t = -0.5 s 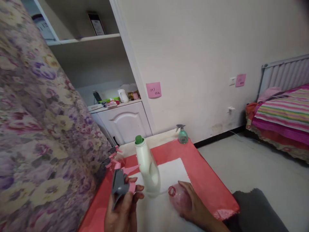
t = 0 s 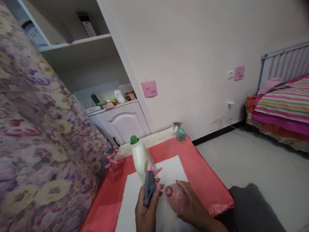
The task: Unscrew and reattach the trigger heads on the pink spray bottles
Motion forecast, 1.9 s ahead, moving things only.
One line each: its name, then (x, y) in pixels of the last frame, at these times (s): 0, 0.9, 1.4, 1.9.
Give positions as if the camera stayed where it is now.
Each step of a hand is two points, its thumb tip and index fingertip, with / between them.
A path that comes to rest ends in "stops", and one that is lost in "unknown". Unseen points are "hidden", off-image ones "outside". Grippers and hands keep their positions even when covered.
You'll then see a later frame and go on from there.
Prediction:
gray and pink trigger spray head: (151, 184) (154, 189) (159, 189) (159, 189)
left hand: (157, 188)/(154, 182) (160, 193)/(156, 186) (165, 195)/(162, 188) (167, 195)/(164, 188)
right hand: (182, 213)/(176, 183) (180, 219)/(174, 187) stops

